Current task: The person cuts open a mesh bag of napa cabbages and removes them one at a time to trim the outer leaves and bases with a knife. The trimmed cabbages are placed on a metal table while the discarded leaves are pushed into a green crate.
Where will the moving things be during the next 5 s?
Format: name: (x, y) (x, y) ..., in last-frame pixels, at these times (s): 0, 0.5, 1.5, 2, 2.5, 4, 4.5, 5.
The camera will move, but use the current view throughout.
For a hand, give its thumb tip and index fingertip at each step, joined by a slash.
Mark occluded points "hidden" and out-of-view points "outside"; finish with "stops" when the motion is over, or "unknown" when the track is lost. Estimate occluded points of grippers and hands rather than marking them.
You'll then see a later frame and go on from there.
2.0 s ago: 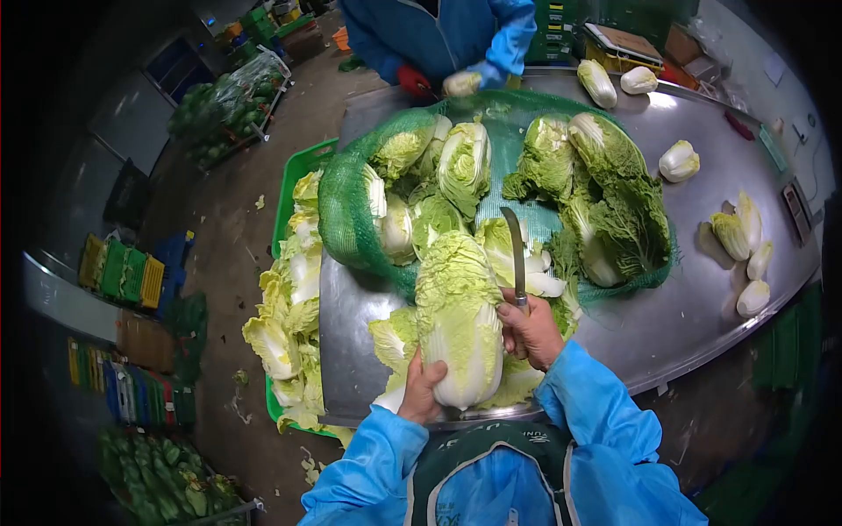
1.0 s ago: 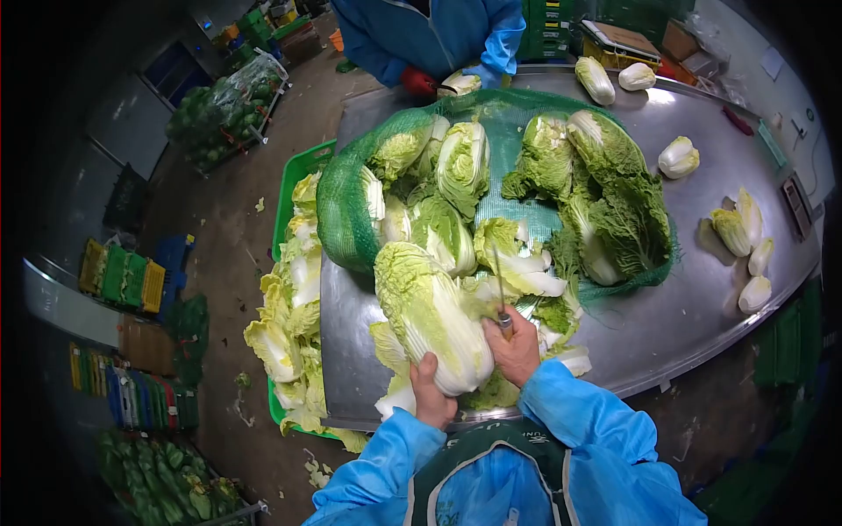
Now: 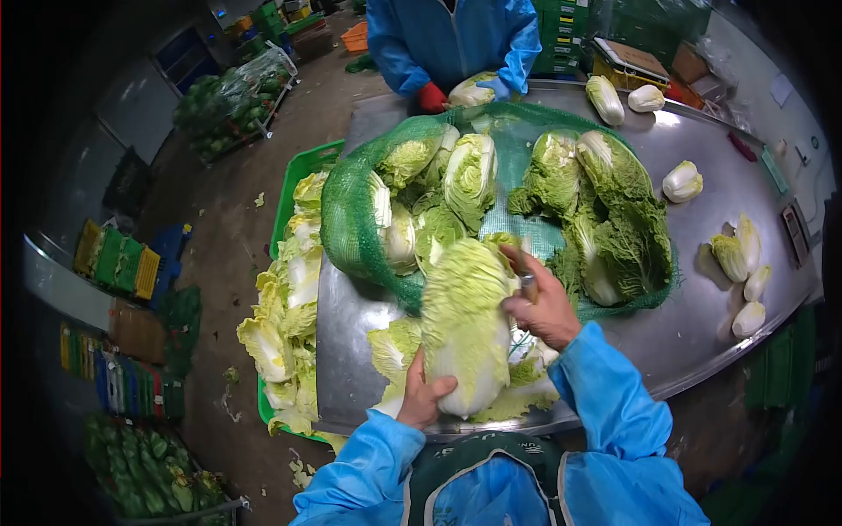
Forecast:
curved knife: (524, 270) (556, 267) (518, 303) (486, 339) (498, 317) (503, 312) (532, 298) (442, 276)
napa cabbage: (466, 326) (465, 327) (426, 380) (439, 397) (422, 345) (436, 325) (431, 322) (437, 388)
left hand: (448, 376)/(441, 334) (399, 373)/(426, 342) (367, 366)/(372, 335) (408, 384)/(403, 339) (347, 336)/(371, 314) (443, 367)/(427, 333) (421, 355)/(430, 328) (377, 393)/(436, 396)
right hand: (504, 297)/(506, 259) (520, 301)/(532, 274) (503, 345)/(501, 329) (482, 356)/(470, 327) (497, 363)/(489, 340) (486, 332)/(501, 311) (497, 323)/(497, 320) (467, 310)/(474, 296)

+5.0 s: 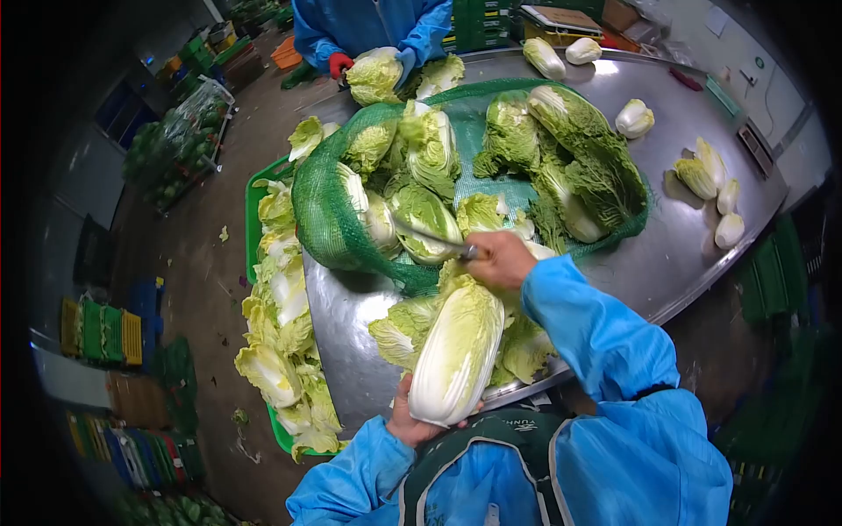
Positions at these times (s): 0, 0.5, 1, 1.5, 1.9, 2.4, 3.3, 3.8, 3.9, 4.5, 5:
curved knife: (434, 239) (528, 234) (586, 263) (708, 238) (712, 207) (714, 180) (635, 161) (622, 101) (601, 107) (576, 204) (506, 309)
napa cabbage: (458, 352) (486, 323) (544, 288) (700, 206) (725, 172) (707, 163) stops
napa cabbage: (570, 118) (570, 118) (570, 118) (570, 118) (570, 118) (570, 118) (570, 118) (574, 120) (567, 118) (451, 261) (473, 328)
pile of loose cabbage leaves: (441, 309) (441, 309) (441, 309) (536, 282) (504, 285) (457, 307) (334, 324) stops
left hand: (401, 373)/(459, 362) (453, 386)/(422, 316) (526, 309)/(524, 304) (563, 272)/(544, 264) (575, 331)/(553, 291) (473, 353)/(469, 316) (348, 233)/(336, 212) (563, 109)/(557, 127) (565, 108)/(563, 125) (465, 282)/(436, 247) (473, 364)/(451, 313)
right hand: (468, 266)/(469, 252) (533, 286)/(497, 285) (575, 285)/(564, 283) (716, 216)/(708, 218) (730, 179)/(728, 181) (706, 176)/(701, 174) (624, 159)/(628, 152) (617, 104)/(617, 110) (596, 111)/(599, 114) (576, 226)/(582, 222) (528, 336)/(534, 328)

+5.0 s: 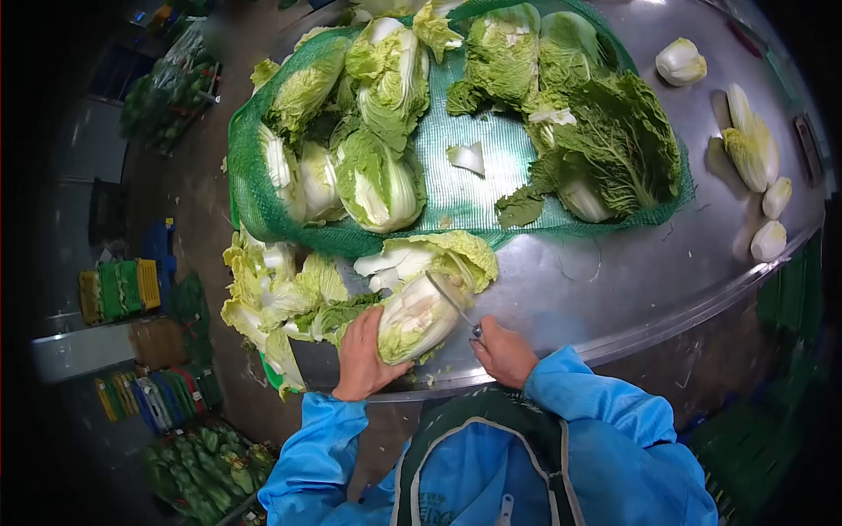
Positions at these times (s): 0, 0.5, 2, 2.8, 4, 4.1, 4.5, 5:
curved knife: (454, 305) (449, 301) (456, 293) (402, 298) (408, 261) (429, 249) (454, 277) (370, 296)
napa cabbage: (418, 316) (419, 313) (413, 315) (399, 334) (397, 325) (407, 326) (387, 319) (365, 358)
left hand: (407, 363)/(381, 309) (403, 357)/(379, 301) (399, 353)/(374, 304) (366, 346)/(355, 313) (399, 352)/(379, 304) (409, 353)/(387, 303) (368, 349)/(356, 315) (360, 375)/(364, 339)
right hand: (474, 344)/(485, 334) (468, 334)/(478, 324) (474, 327)/(481, 312) (421, 354)/(424, 323) (405, 304)/(416, 263) (421, 296)/(430, 259) (446, 327)/(445, 292) (381, 329)/(386, 292)

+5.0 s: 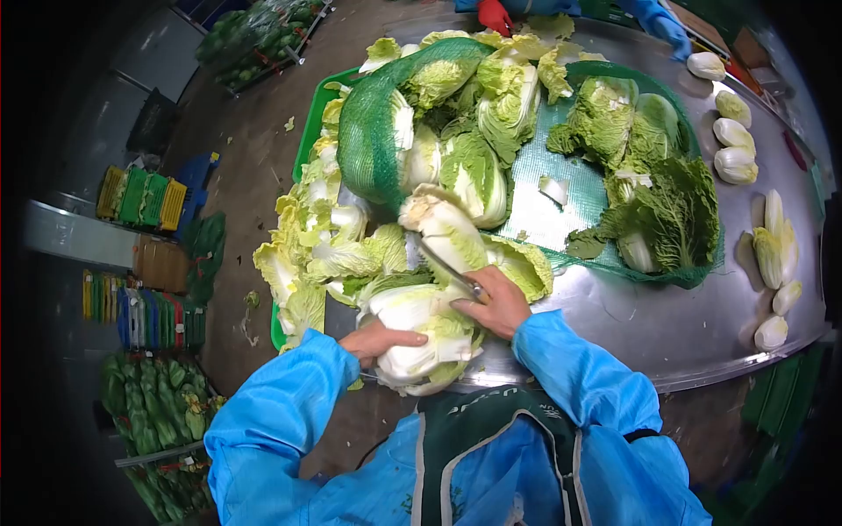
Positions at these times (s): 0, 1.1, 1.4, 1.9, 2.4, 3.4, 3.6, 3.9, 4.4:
curved knife: (454, 272) (510, 208) (525, 188) (552, 246) (469, 234) (597, 277) (630, 297) (738, 321) (780, 181)
napa cabbage: (421, 331) (426, 239) (452, 244) (409, 240) (447, 240) (465, 239) (557, 237) (736, 259) (770, 207)
pile of loose cabbage leaves: hidden (470, 389) (470, 389) (470, 389) (470, 389) (470, 389) (470, 389) (470, 389) (504, 262)
left hand: (425, 339)/(432, 311) (397, 293)/(414, 255) (437, 303)/(444, 257) (394, 284)/(402, 250) (458, 304)/(422, 249) (449, 273)/(477, 246) (601, 288)/(587, 244) (653, 344)/(663, 304) (534, 350)/(541, 317)
right hand: (456, 304)/(467, 274) (489, 252)/(484, 235) (495, 233)/(492, 228) (530, 261)/(542, 239) (469, 284)/(493, 228) (573, 281)/(581, 258) (617, 311)/(624, 271) (755, 302)/(744, 298) (766, 196)/(760, 190)

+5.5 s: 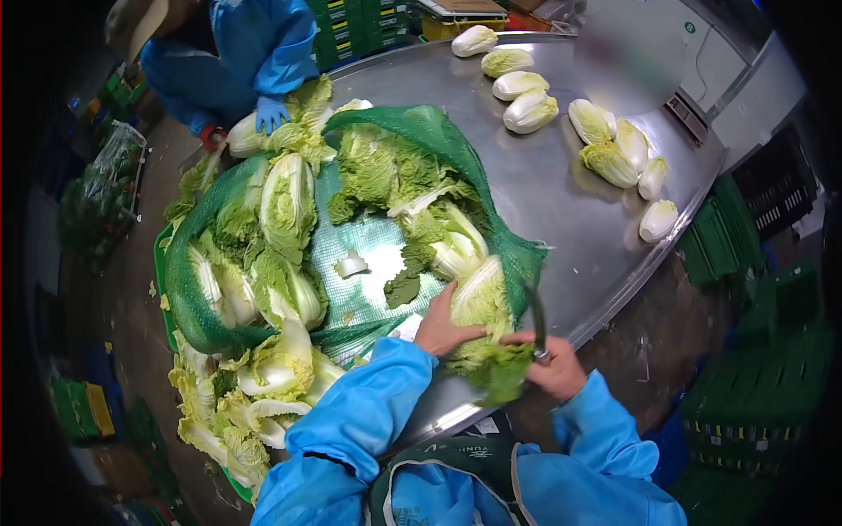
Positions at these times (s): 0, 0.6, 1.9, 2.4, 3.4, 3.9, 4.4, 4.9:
curved knife: (538, 322) (528, 269) (423, 349) (382, 311) (421, 319) (346, 317) (356, 357) (400, 338)
napa cabbage: (484, 316) (394, 369) (383, 374) (389, 372) (399, 361) (361, 351) (358, 377) (368, 379)
left hand: (477, 330)/(452, 287) (386, 402)/(367, 357) (374, 430)/(351, 390) (399, 419)/(353, 373) (415, 384)/(381, 338) (377, 373)/(331, 324) (343, 402)/(313, 366) (322, 402)/(334, 385)
right hand: (518, 364)/(507, 338) (522, 269)/(530, 269) (436, 364)/(434, 352) (404, 351)/(397, 331) (410, 353)/(415, 330) (361, 343)/(374, 324) (370, 363)/(369, 338) (385, 360)/(391, 331)

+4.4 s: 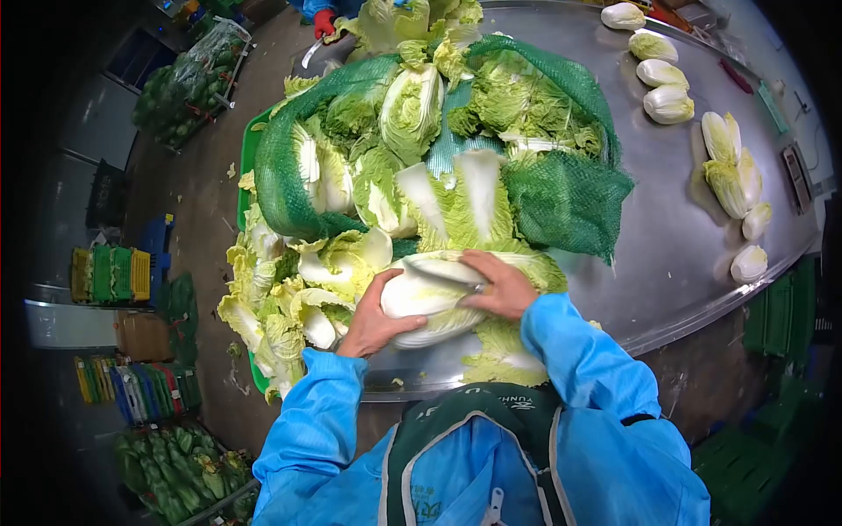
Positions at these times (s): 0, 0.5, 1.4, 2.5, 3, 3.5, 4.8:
curved knife: (450, 279) (502, 274) (426, 254) (456, 219) (461, 288) (503, 229) (463, 230)
napa cabbage: (441, 300) (446, 307) (407, 272) (422, 322) (403, 298) (409, 292) (387, 309)
left hand: (423, 321)/(401, 275) (397, 314)/(411, 301) (412, 320)/(406, 281) (365, 347)/(420, 315) (380, 339)/(415, 307) (384, 319)/(415, 291) (338, 342)/(400, 300)
right hand: (464, 289)/(469, 263) (481, 291)/(494, 264) (435, 304)/(451, 257) (452, 266)/(450, 266) (441, 297)/(448, 280) (474, 271)/(474, 263) (441, 295)/(438, 282)

